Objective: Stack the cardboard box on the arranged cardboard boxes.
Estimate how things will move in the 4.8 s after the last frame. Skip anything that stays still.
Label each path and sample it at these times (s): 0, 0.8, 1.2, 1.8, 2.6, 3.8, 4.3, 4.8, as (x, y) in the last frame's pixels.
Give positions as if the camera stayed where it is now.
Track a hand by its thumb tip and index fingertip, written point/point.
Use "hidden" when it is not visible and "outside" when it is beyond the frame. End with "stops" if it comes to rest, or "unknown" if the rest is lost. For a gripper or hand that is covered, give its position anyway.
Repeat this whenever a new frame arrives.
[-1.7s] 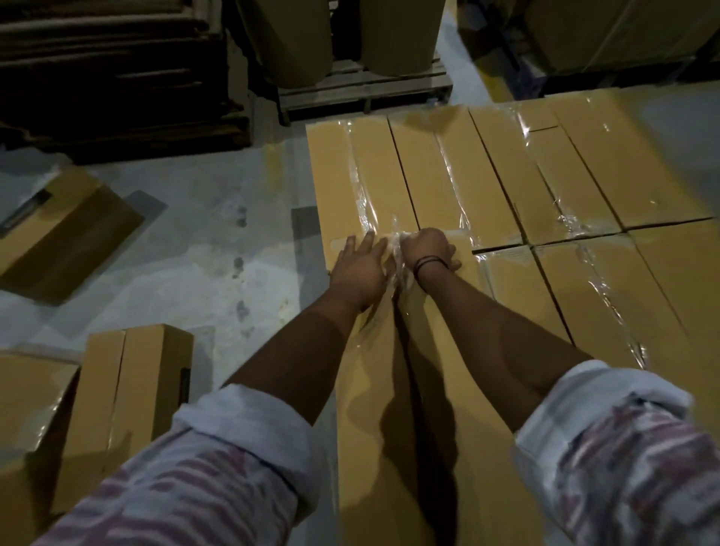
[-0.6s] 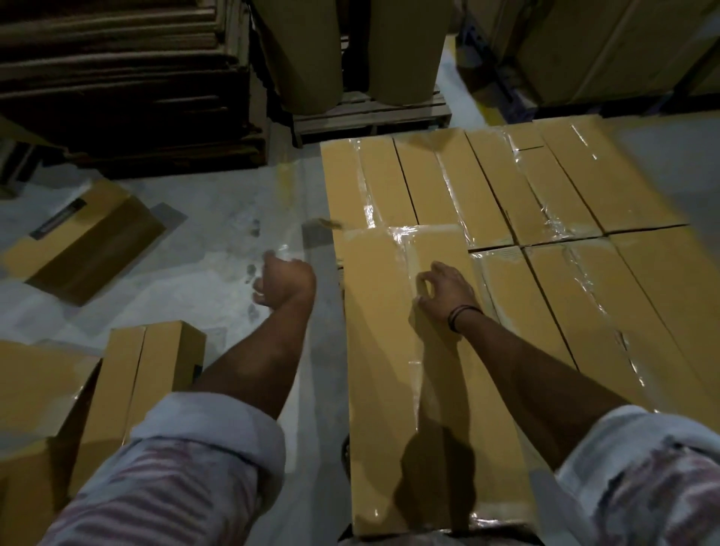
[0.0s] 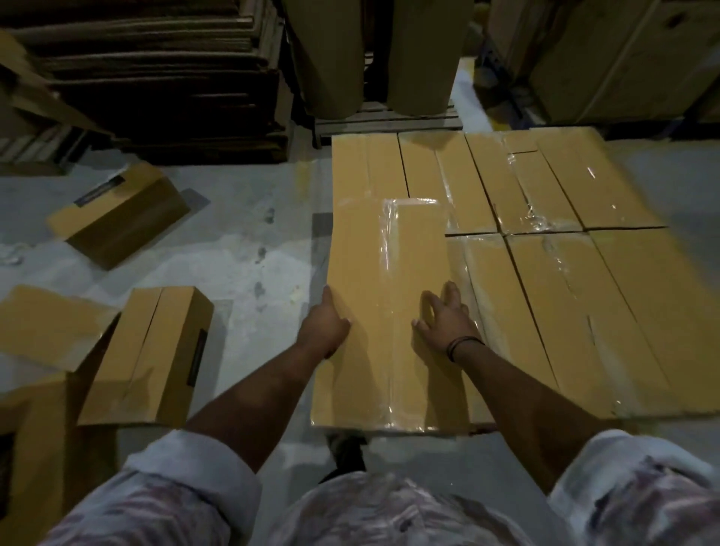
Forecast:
cardboard box with wide clear tape: (390, 306) (396, 300) (396, 302) (391, 298) (398, 294) (398, 288) stops
left hand: (349, 317)/(322, 284) (368, 428)/(344, 359) (362, 423)/(344, 359) (369, 424)/(341, 358) (332, 284)/(314, 271) (321, 225)/(326, 228) (327, 236)/(327, 242) (283, 234)/(282, 226)
right hand: (416, 321)/(427, 293) (448, 428)/(443, 359) (449, 420)/(440, 357) (431, 419)/(437, 361) (362, 268)/(374, 238) (324, 188)/(341, 190) (326, 188)/(340, 192) (327, 192)/(341, 197)

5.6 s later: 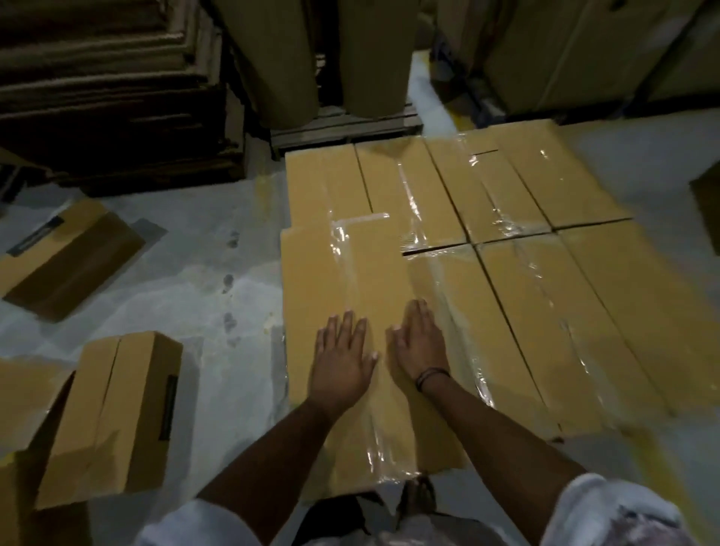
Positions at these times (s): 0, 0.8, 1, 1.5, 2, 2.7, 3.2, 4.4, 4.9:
cardboard box with wide clear tape: (360, 338) (346, 342) (347, 339) (338, 330) stops
cardboard box with clear taped seam: (112, 414) (112, 414) (112, 414) (112, 414) (112, 414) (112, 414) (112, 414) outside outside
left hand: (374, 349)/(359, 318) (400, 385)/(363, 335) (392, 391)/(361, 338) (273, 425)/(236, 387) outside outside (14, 407)/(15, 414) outside outside
right hand: (397, 325)/(416, 302) (424, 355)/(427, 336) (417, 366)/(420, 322) (285, 393)/(274, 349) (20, 495)/(14, 441) outside (66, 393)/(84, 373) outside outside

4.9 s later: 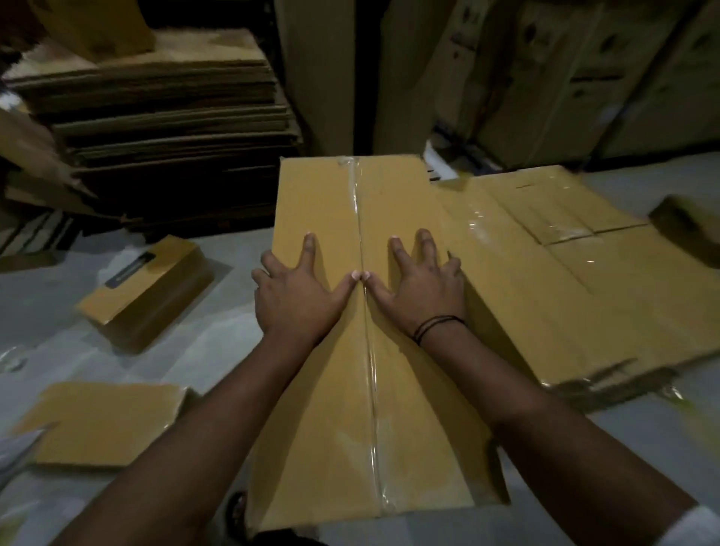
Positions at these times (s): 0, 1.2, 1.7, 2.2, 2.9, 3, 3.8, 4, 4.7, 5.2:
cardboard box with clear taped seam: (366, 321) (702, 241) (654, 250) (590, 278) (605, 275) (607, 276) (606, 274) (604, 270) (587, 274) (565, 281)
left hand: (356, 270)/(304, 231) outside/(664, 161) (679, 220)/(629, 205) (625, 289)/(586, 267) (672, 354)/(625, 309) (669, 365)/(630, 317) (682, 352)/(630, 320) (693, 356)/(633, 320) (688, 311)/(624, 302) (629, 280)/(594, 256)
right hand: (367, 273)/(396, 235) outside (678, 218)/(674, 201) (632, 263)/(620, 249) (692, 312)/(685, 293) (703, 321)/(691, 301) outside/(715, 305) (711, 297)/(690, 308) (686, 282)/(666, 293) (654, 252)/(638, 260)

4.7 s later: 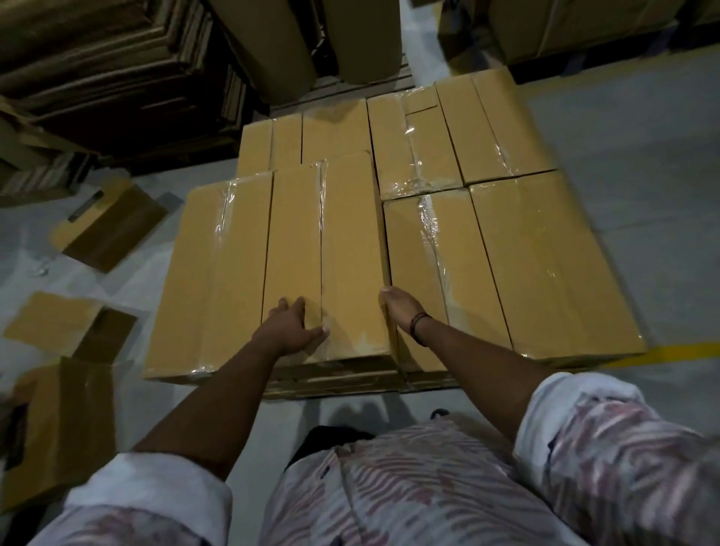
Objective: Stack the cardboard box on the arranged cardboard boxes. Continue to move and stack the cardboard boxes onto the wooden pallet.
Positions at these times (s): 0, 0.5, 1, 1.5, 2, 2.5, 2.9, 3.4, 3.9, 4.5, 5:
left hand: (330, 329)/(303, 303) (325, 275)/(314, 238) (322, 253)/(316, 219) (320, 267)/(316, 236) (333, 332)/(323, 300) (363, 359)/(345, 349) (476, 412)/(465, 376) outside outside outside outside
right hand: (382, 288)/(381, 295) (394, 238)/(398, 243) (362, 221)/(370, 227) (339, 255)/(349, 227) (329, 320)/(328, 290) (367, 359)/(364, 340) (519, 423)/(537, 386) outside outside outside outside

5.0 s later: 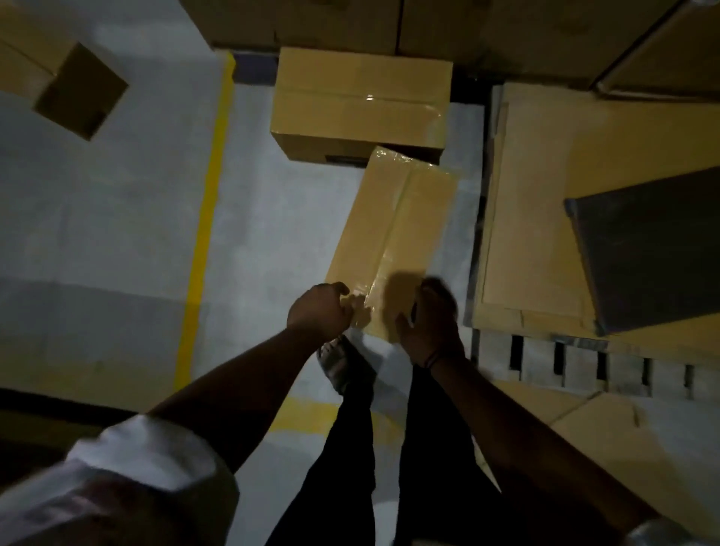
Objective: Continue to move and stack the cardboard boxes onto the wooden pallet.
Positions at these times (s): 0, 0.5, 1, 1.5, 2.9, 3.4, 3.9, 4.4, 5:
cardboard box with yellowish tape: (388, 240) (392, 242) (374, 264) outside outside outside outside outside outside
left hand: (356, 304)/(347, 291) (381, 248)/(354, 219) (379, 255)/(318, 230) outside outside outside outside outside outside
right hand: (397, 316)/(413, 302) (405, 253)/(425, 233) (383, 266)/(403, 219) outside outside outside outside outside outside

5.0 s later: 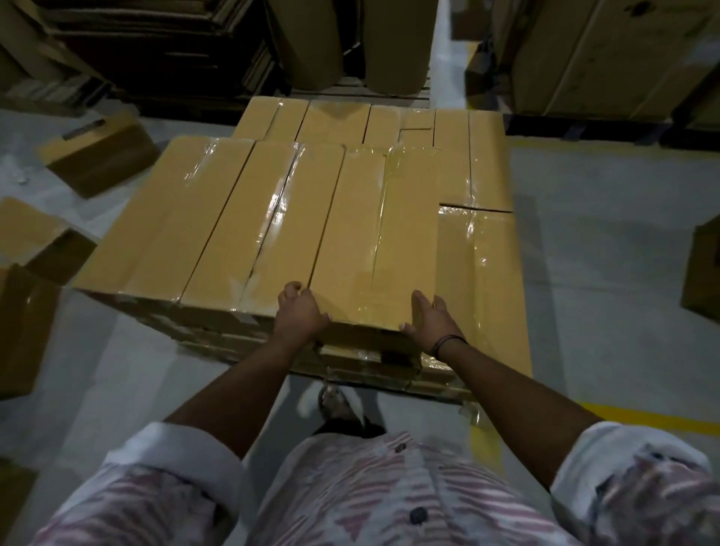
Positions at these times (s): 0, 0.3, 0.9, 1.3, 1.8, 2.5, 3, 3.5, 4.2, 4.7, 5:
left hand: (329, 315)/(309, 295) (320, 308)/(307, 295) (303, 303)/(306, 291) (306, 304)/(308, 291) (302, 320)/(306, 296) (302, 327)/(309, 295) (311, 325)/(310, 276) (339, 301)/(321, 290) (638, 423)/(628, 379) outside outside
right hand: (402, 325)/(417, 291) (410, 325)/(422, 301) (392, 322)/(415, 288) (399, 325)/(420, 290) (396, 333)/(418, 293) (391, 297)/(433, 289) (366, 314)/(401, 287) (385, 321)/(417, 295) outside outside outside

